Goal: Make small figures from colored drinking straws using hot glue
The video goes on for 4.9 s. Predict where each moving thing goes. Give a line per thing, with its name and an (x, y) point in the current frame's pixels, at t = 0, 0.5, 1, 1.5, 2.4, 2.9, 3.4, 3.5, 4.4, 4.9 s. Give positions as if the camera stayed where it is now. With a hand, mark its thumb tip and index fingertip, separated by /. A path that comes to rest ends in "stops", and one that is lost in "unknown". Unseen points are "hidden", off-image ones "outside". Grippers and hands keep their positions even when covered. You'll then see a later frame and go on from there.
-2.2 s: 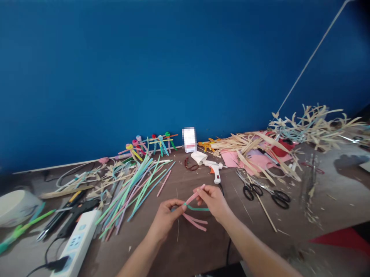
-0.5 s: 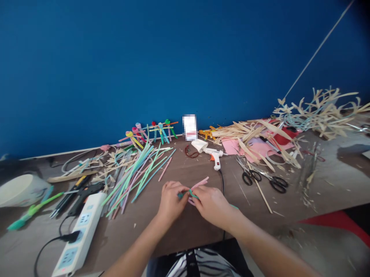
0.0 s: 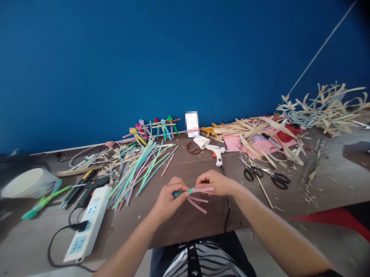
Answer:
pink and teal straw figure: (188, 192) (185, 186) (191, 195) (190, 185) (193, 179) (196, 190) (198, 185) (197, 184) (193, 184) (191, 179)
left hand: (190, 192)/(192, 194) (183, 186)/(185, 185) (192, 197)/(194, 198) (188, 186)/(191, 185) (192, 180)/(195, 178) (197, 192)/(199, 190) (199, 187)/(199, 186) (200, 184)/(199, 184) (193, 184)/(196, 183) (191, 178)/(192, 178)
right hand: (195, 189)/(197, 194) (192, 199)/(188, 200) (197, 190)/(197, 194) (198, 196)/(198, 199) (200, 188)/(198, 191) (201, 181)/(202, 183) (199, 175)/(201, 179) (199, 173)/(201, 177) (201, 183)/(200, 185) (196, 186)/(197, 190)

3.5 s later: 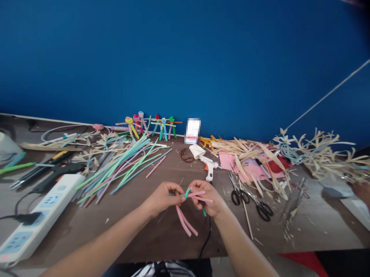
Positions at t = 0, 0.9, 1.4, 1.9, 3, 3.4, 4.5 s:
pink and teal straw figure: (184, 197) (180, 196) (179, 190) (181, 203) (178, 192) (176, 192) (178, 187)
left hand: (187, 199)/(186, 197) (180, 196)/(183, 195) (179, 189)/(181, 189) (182, 204)/(185, 203) (177, 192)/(180, 190) (175, 190)/(176, 193) (177, 187)/(183, 185)
right hand: (190, 186)/(190, 190) (190, 197)/(187, 198) (182, 199)/(182, 204) (191, 189)/(189, 190) (183, 199)/(180, 196) (181, 195)/(178, 193) (183, 188)/(181, 193)

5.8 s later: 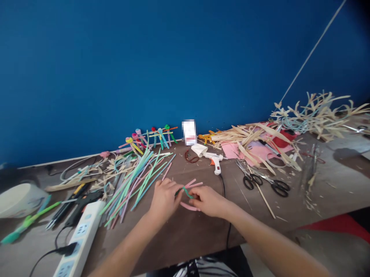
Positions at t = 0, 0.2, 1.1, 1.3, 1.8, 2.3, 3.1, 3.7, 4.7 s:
pink and teal straw figure: (184, 191) (187, 193) (187, 193) (190, 196) (184, 190) (192, 207) (188, 198) (184, 193) (188, 200)
left hand: (182, 191)/(184, 191) (183, 193)/(185, 195) (184, 192)/(184, 195) (187, 195)/(190, 197) (183, 191)/(185, 189) (191, 206)/(191, 209) (186, 197)/(188, 198) (184, 193)/(187, 191) (189, 200)/(190, 201)
right hand: (192, 201)/(192, 204) (194, 196)/(191, 198) (193, 192)/(194, 195) (194, 186)/(195, 189) (190, 196)/(192, 205) (196, 194)/(199, 201) (195, 193)/(197, 199) (189, 195)/(194, 208) (191, 193)/(195, 197)

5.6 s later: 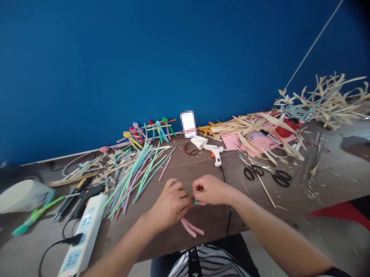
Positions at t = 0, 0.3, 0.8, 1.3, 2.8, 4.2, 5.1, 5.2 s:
pink and teal straw figure: (193, 205) (185, 189) (178, 197) (174, 204) (182, 191) (190, 206) (184, 194) (183, 195)
left hand: (192, 202)/(191, 206) (187, 189)/(189, 188) (188, 188)/(190, 190) (186, 188)/(184, 199) (184, 187)/(187, 185) (188, 190)/(192, 193) stops
right hand: (197, 194)/(199, 198) (192, 185)/(195, 189) (194, 188)/(186, 176) (188, 189)/(186, 190) (189, 189)/(188, 193) (193, 187)/(198, 192) (196, 188)/(193, 188) (196, 188)/(194, 189)

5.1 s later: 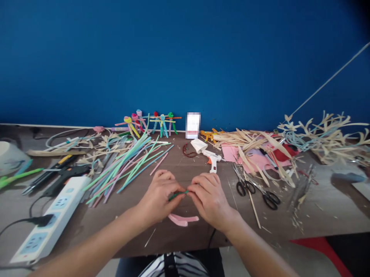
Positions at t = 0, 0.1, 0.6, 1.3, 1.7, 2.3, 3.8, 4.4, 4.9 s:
pink and teal straw figure: (177, 195) (176, 197) (177, 193) (178, 200) (179, 205) (169, 222) (176, 205) (177, 204) (176, 199)
left hand: (184, 193)/(185, 195) (184, 193)/(185, 196) (183, 187)/(183, 188) (188, 187)/(189, 190) (187, 189)/(188, 194) (191, 206)/(190, 212) (191, 184)/(189, 192) (186, 181)/(187, 192) (186, 181)/(187, 188)
right hand: (191, 193)/(188, 192) (191, 193)/(188, 193) (198, 185)/(196, 171) (197, 180)/(193, 176) (196, 181)/(192, 186) (198, 206)/(192, 199) (190, 180)/(188, 182) (189, 177)/(189, 181) (189, 175)/(184, 175)

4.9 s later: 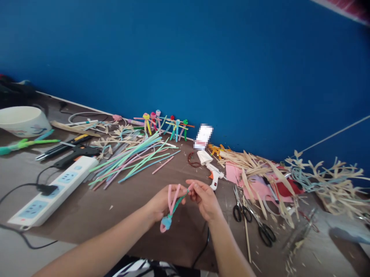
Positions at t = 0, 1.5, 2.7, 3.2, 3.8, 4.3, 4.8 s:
pink and teal straw figure: (176, 205) (162, 208) (162, 196) (157, 206) (170, 199) stops
left hand: (190, 190)/(189, 197) (171, 194)/(171, 201) (163, 198)/(161, 202) (158, 206)/(155, 208) (131, 172)/(133, 169) (135, 174)/(134, 168) (134, 170)/(134, 167)
right hand: (193, 184)/(188, 183) (173, 189)/(171, 189) (176, 190)/(175, 184) (164, 204)/(161, 208) (191, 198)/(187, 194) (206, 208)/(204, 204) (208, 208)/(205, 204)

